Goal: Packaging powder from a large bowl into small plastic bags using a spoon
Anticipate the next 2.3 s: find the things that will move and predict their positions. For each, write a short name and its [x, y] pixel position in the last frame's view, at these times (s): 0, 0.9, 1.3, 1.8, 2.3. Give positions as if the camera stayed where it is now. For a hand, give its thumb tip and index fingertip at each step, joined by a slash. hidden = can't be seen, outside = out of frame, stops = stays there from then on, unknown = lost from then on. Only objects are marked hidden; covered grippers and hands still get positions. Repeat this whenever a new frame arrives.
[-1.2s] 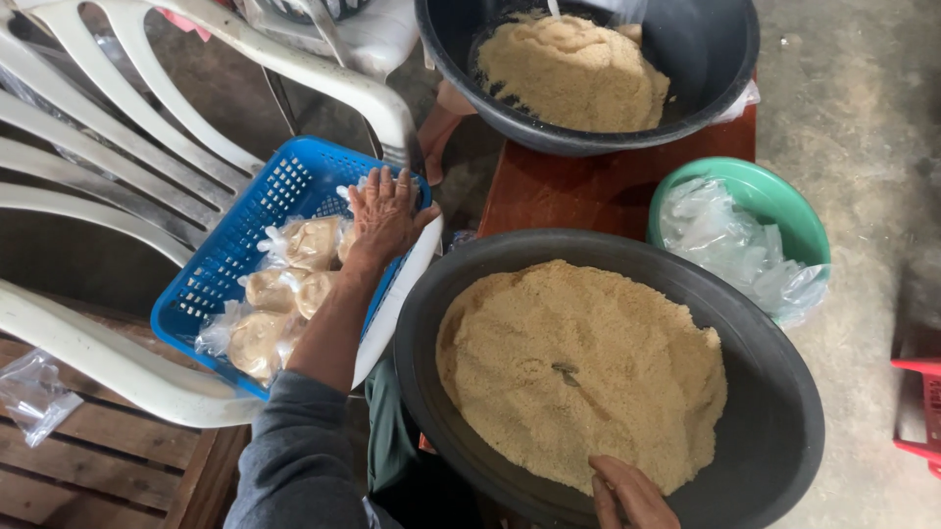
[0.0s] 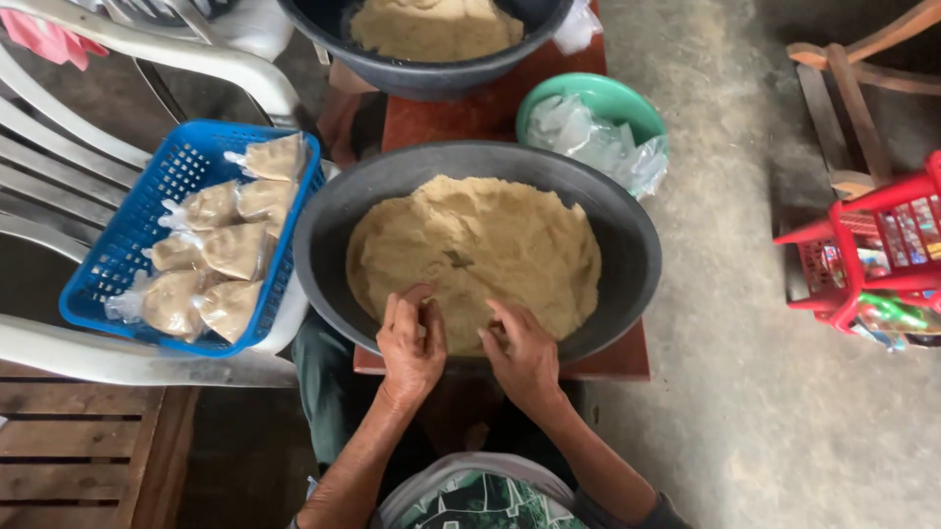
empty clear plastic bag: hidden hidden hidden [581, 133] [554, 117]
left hand: [428, 302]/[428, 289] [441, 307]/[438, 296] [444, 300]/[445, 293] [443, 287]/[442, 272] [439, 290]/[436, 276]
right hand: [483, 331]/[489, 301] [488, 335]/[489, 304] [583, 210]/[583, 193] [598, 123]/[599, 118] [580, 134]/[559, 126]

